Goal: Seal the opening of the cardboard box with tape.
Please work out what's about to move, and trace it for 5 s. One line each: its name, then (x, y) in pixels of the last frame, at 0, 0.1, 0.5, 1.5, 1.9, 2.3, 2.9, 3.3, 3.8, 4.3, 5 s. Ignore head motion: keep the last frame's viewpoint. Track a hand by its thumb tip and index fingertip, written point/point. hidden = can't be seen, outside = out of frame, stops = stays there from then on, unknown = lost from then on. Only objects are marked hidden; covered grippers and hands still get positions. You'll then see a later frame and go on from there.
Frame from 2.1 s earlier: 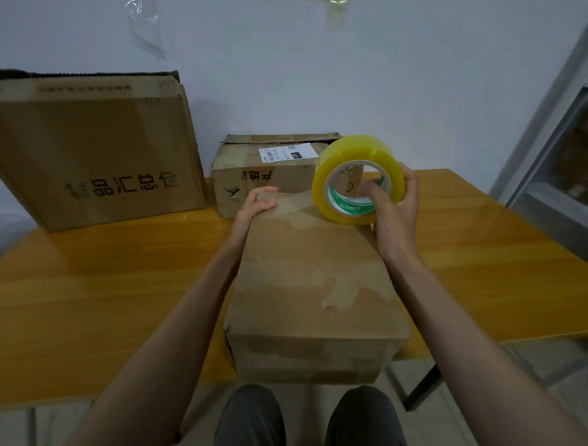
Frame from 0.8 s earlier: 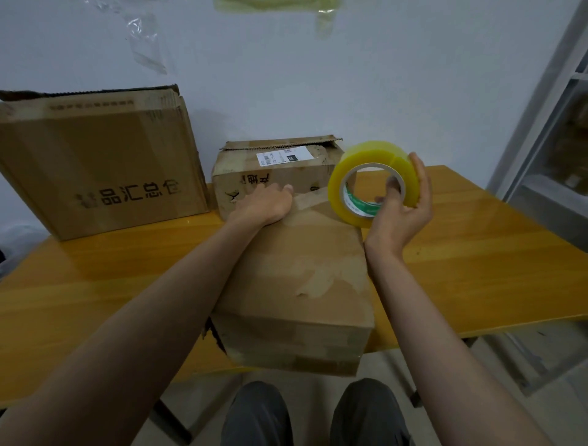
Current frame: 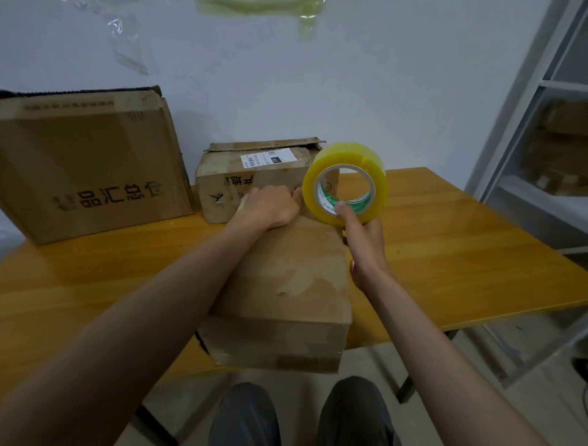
cardboard box with shipping label and handwriting: (280, 283) (281, 284) (281, 285) (280, 282) (286, 276) (295, 278) (278, 284) (272, 276) stops
roll of yellowish clear packing tape: (345, 184) (348, 184) (366, 188) (384, 222) (380, 184) (260, 145) (221, 161) (326, 143) (342, 160) (346, 167) (334, 161)
left hand: (299, 185)/(287, 203) (298, 183)/(286, 206) (302, 185)/(292, 200) (286, 182)/(253, 175) (253, 203)/(262, 227) (232, 238)/(243, 245) (237, 205)/(240, 188) (227, 204)/(234, 185) (225, 199)/(237, 176) (237, 194)/(254, 188) (276, 208)/(277, 206)
right hand: (335, 202)/(338, 200) (341, 203)/(346, 198) (365, 204)/(365, 199) (361, 235)/(360, 236) (356, 203)/(358, 198) (267, 161)/(283, 144) (233, 178)/(242, 169) (330, 134)/(335, 105) (350, 148)/(353, 119) (354, 154)/(357, 125) (341, 150)/(344, 120)

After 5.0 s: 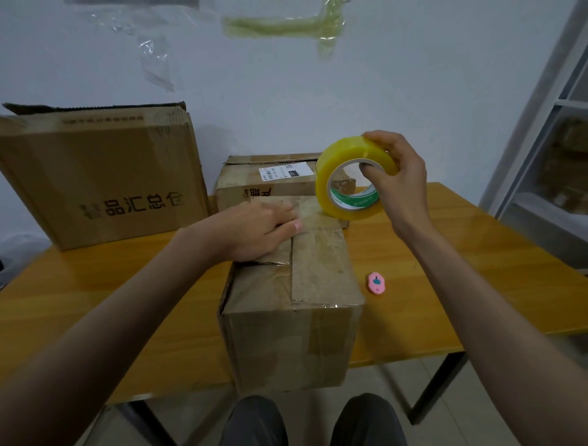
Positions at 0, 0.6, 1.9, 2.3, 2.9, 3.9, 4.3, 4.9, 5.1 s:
cardboard box with shipping label and handwriting: (290, 292) (293, 290) (251, 290) (243, 292) (272, 300) (275, 294) stops
roll of yellowish clear packing tape: (356, 178) (366, 181) (264, 146) (256, 143) (198, 194) (317, 175) (320, 192) stops
left hand: (299, 222)/(298, 220) (340, 240)/(311, 199) (273, 207)/(258, 183) (241, 200)/(234, 185) (239, 236)/(253, 238) (239, 235)/(241, 203) (243, 234)/(241, 202) (314, 241)/(284, 202) (320, 239)/(297, 198)
right hand: (363, 167)/(366, 139) (375, 177)/(391, 148) (280, 154)/(285, 155) (271, 143)/(278, 139) (206, 197)/(220, 180) (328, 165)/(312, 129) (336, 186)/(316, 150) (333, 204)/(338, 164) (323, 209)/(332, 185)

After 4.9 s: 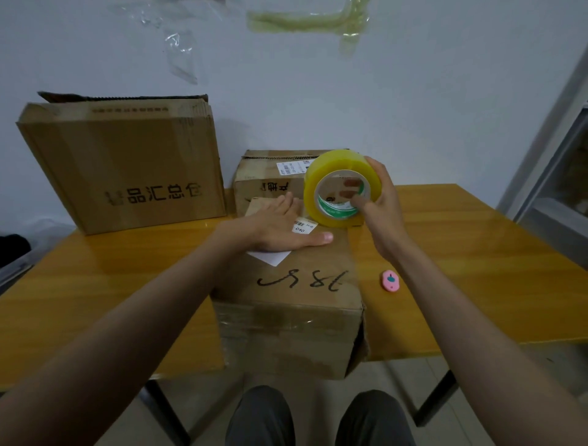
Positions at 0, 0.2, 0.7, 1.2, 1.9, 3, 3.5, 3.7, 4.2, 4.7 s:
cardboard box with shipping label and handwriting: (290, 287) (288, 287) (290, 287) (294, 288) (291, 286) (296, 274) (313, 283) stops
roll of yellowish clear packing tape: (342, 189) (337, 188) (340, 189) (412, 210) (388, 251) (328, 166) (298, 172) (302, 172) (369, 159) (381, 188)
left hand: (333, 234)/(302, 196) (339, 234)/(316, 193) (342, 236)/(318, 194) (341, 240)/(307, 197) (309, 211)/(278, 189) unknown
right hand: (353, 200)/(360, 160) (342, 204)/(352, 181) (351, 193)/(357, 169) (429, 206)/(424, 178) (394, 250)/(395, 234) (326, 180)/(339, 161) (302, 176)/(313, 160) (305, 180)/(315, 161) (380, 143)/(373, 114) (402, 183)/(393, 153)

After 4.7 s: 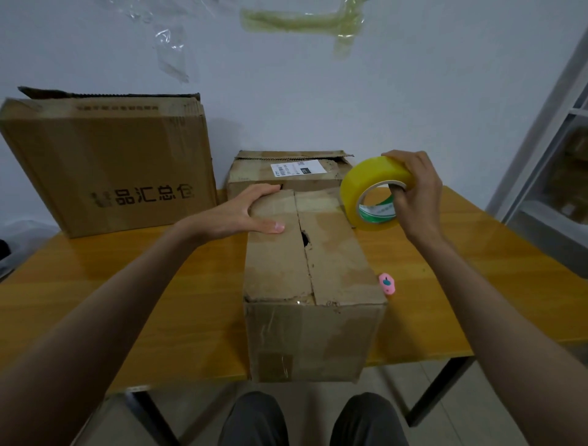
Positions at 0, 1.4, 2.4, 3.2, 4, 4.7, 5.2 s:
roll of yellowish clear packing tape: (378, 191) (369, 233) stops
small pink box cutter: (387, 284) (385, 285) (381, 186) (365, 203) (354, 203) (387, 243) (391, 282)
left hand: (282, 225)/(283, 188) (283, 222)/(285, 188) (341, 196)/(351, 193) (357, 201)/(348, 213) (347, 204)/(344, 213) (360, 205)/(355, 215) (360, 204)/(357, 214)
right hand: (399, 186)/(390, 156) (377, 281)/(383, 268) (380, 183)/(366, 175) (367, 205)/(358, 203) (349, 207)/(349, 208) (383, 233)/(382, 241) (382, 266)/(392, 221)

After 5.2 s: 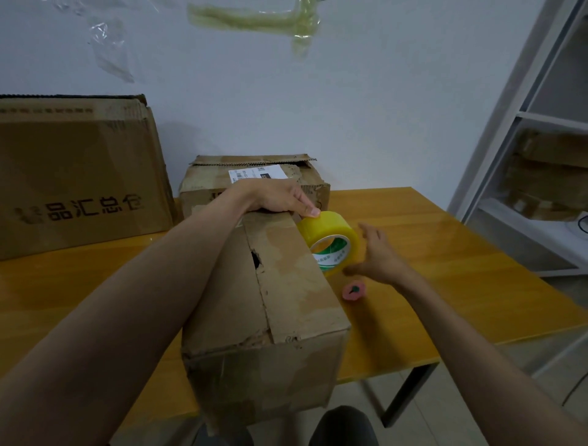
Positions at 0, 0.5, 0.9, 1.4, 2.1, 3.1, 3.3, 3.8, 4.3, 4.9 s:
roll of yellowish clear packing tape: (328, 242) (333, 243) (340, 216) (334, 204) (333, 217) (331, 224) (345, 240) (346, 251) (350, 234) (331, 258)
left hand: (319, 212)/(317, 223) (319, 181)/(304, 205) (313, 179)/(306, 205) (318, 186)/(316, 182) (302, 193)/(301, 199) (293, 194)/(295, 198) (296, 186)/(297, 190) (281, 175)/(285, 182) (280, 162)/(285, 168) (301, 169)/(309, 173)
right hand: (345, 275)/(354, 227) (343, 247)/(344, 232) (345, 234)/(358, 206) (328, 227)/(356, 204) (321, 235)/(345, 205) (322, 247)/(339, 215) (332, 255)/(353, 232) (343, 256)/(357, 214) (353, 251)/(358, 204) (325, 265)/(337, 243)

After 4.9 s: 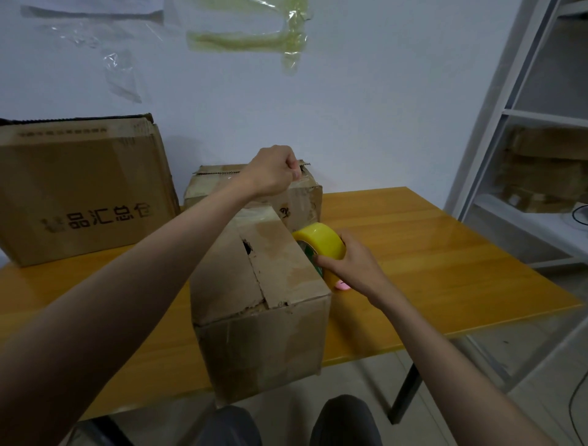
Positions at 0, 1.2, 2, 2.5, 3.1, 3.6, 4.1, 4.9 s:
cardboard box with shipping label and handwriting: (259, 299) (259, 299) (259, 299) (262, 306) (255, 287) (246, 278) (232, 265) (232, 265)
roll of yellowish clear packing tape: (319, 249) (324, 266) (331, 262) (360, 256) (379, 261) (381, 252) (356, 266) (331, 303)
left hand: (288, 171)/(296, 175) (321, 187)/(318, 185) (298, 195)/(302, 175) (284, 328)/(321, 218) (302, 275)/(316, 209) (308, 291)/(305, 228) (330, 166)/(313, 193) (326, 223)/(326, 227)
right hand: (314, 256)/(326, 237) (316, 234)/(323, 211) (341, 213)/(338, 219) (355, 202)/(356, 206) (377, 208)/(378, 211) (392, 201)/(392, 204) (360, 218)/(362, 223) (327, 293)/(338, 264)

